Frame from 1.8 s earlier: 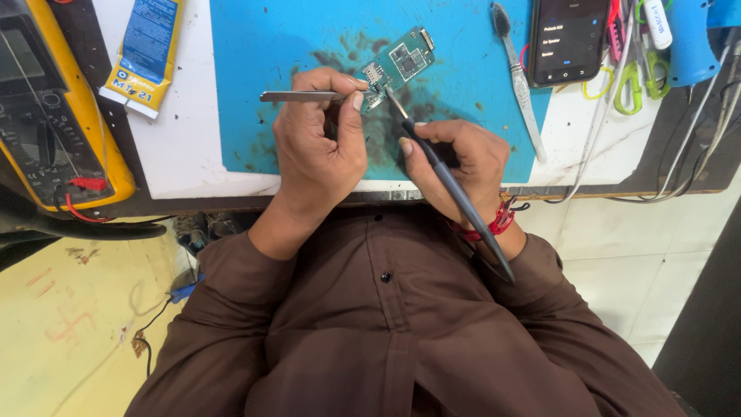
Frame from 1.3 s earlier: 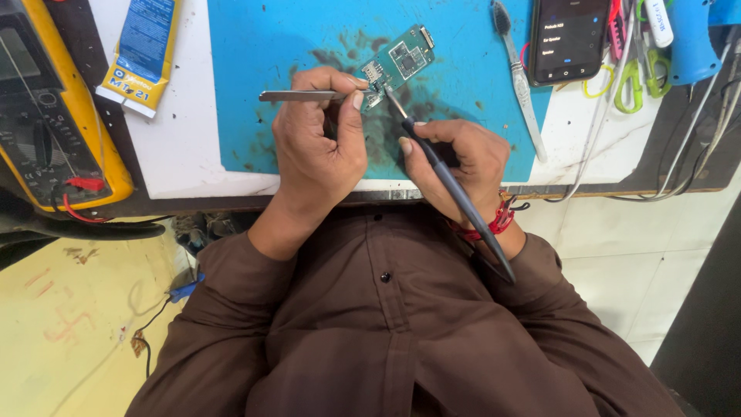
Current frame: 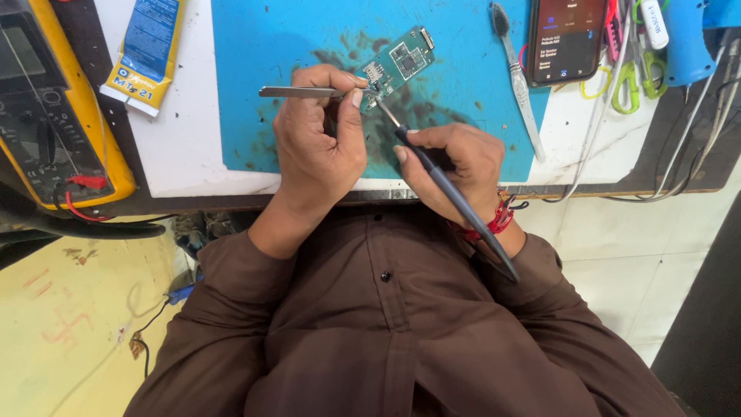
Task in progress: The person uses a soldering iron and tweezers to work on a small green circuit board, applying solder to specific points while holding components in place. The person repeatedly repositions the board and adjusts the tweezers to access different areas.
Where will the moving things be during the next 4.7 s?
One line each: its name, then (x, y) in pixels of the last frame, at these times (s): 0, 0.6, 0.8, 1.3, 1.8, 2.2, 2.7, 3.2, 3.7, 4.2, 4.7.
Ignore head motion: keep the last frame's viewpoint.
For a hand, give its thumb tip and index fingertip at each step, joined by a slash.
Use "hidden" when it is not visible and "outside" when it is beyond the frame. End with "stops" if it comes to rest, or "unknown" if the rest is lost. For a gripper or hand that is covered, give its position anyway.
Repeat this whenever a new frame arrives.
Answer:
black soldering iron: (438, 175) (438, 174) (439, 175) (436, 169) (454, 166) (437, 178) stops
metal tweezers: (310, 91) (310, 91) (311, 91) (299, 95) (295, 104) (298, 105) stops
left hand: (356, 91)/(348, 80) (356, 91)/(348, 80) (356, 91)/(348, 81) (344, 90)/(332, 81) (339, 96)/(328, 91) (339, 99)/(329, 92) (343, 99)/(331, 91) stops
right hand: (402, 151)/(416, 139) (401, 148)/(416, 136) (402, 147)/(417, 135) (405, 134)/(414, 102) (422, 134)/(437, 107) (400, 147)/(414, 137) (401, 144)/(416, 137) (403, 143)/(417, 131) stops

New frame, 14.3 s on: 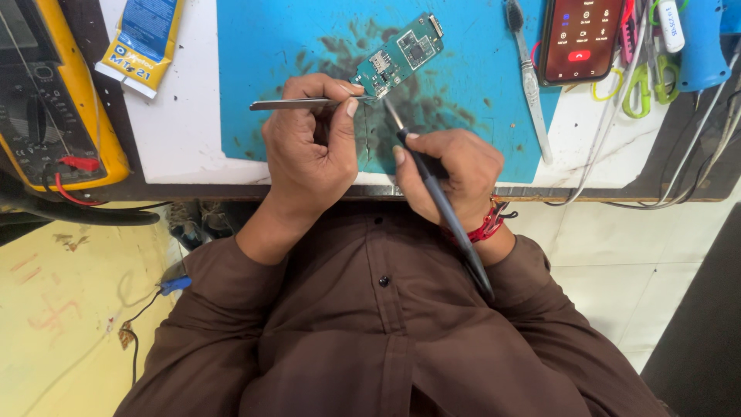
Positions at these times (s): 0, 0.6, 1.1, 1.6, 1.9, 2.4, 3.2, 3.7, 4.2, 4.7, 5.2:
black soldering iron: (431, 182) (431, 183) (431, 183) (431, 180) (432, 179) (430, 181) (427, 181) (430, 179) (429, 179) (418, 194) (418, 190)
metal tweezers: (308, 103) (307, 102) (307, 104) (306, 104) (307, 105) (308, 103) (308, 102) (309, 102) (308, 103) (308, 118) (318, 118)
small green circuit board: (399, 56) (400, 56) (400, 57) (400, 57) (400, 58) (401, 58) (400, 57) (401, 57) (402, 55) (388, 80) (389, 87)
left hand: (352, 99)/(341, 91) (352, 99)/(341, 91) (352, 100)/(341, 91) (352, 99)/(340, 91) (352, 100)/(341, 91) (353, 99)/(342, 90) (352, 98)/(340, 89) (352, 99)/(342, 89) (351, 100)/(342, 92) (345, 117)/(336, 108) (348, 118)/(339, 107)
right hand: (401, 149)/(416, 142) (399, 148)/(413, 142) (398, 148)/(415, 140) (397, 147)/(414, 138) (398, 146)/(416, 138) (396, 149)/(412, 139) (396, 149)/(412, 140) (398, 147)/(414, 137) (396, 148)/(413, 137) (389, 160)/(401, 151) (387, 157)/(397, 148)

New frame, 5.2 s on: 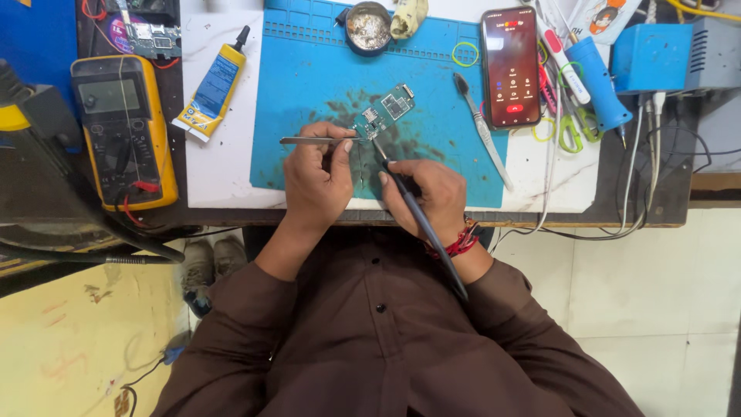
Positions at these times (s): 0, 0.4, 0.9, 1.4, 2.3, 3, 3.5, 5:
black soldering iron: (413, 205) (420, 205) (436, 184) stops
metal tweezers: (320, 140) (311, 150) (322, 115) (337, 119) (337, 118) (334, 119) (333, 119) (325, 116)
small green circuit board: (384, 111) (379, 116) (388, 78) (399, 72) stops
left hand: (347, 140)/(339, 130) (341, 145)/(333, 137) (353, 112)/(348, 102) (370, 110)/(363, 103) (371, 110)/(365, 101) (372, 113)/(364, 103) (369, 111)/(363, 102) (363, 113)/(356, 105)
right hand: (384, 175)/(393, 167) (391, 173)/(401, 163) (404, 153)/(417, 143) (409, 153)/(425, 141) (407, 152)/(422, 138) (407, 150)/(423, 140) (408, 150)/(424, 140) (400, 155)/(417, 142)

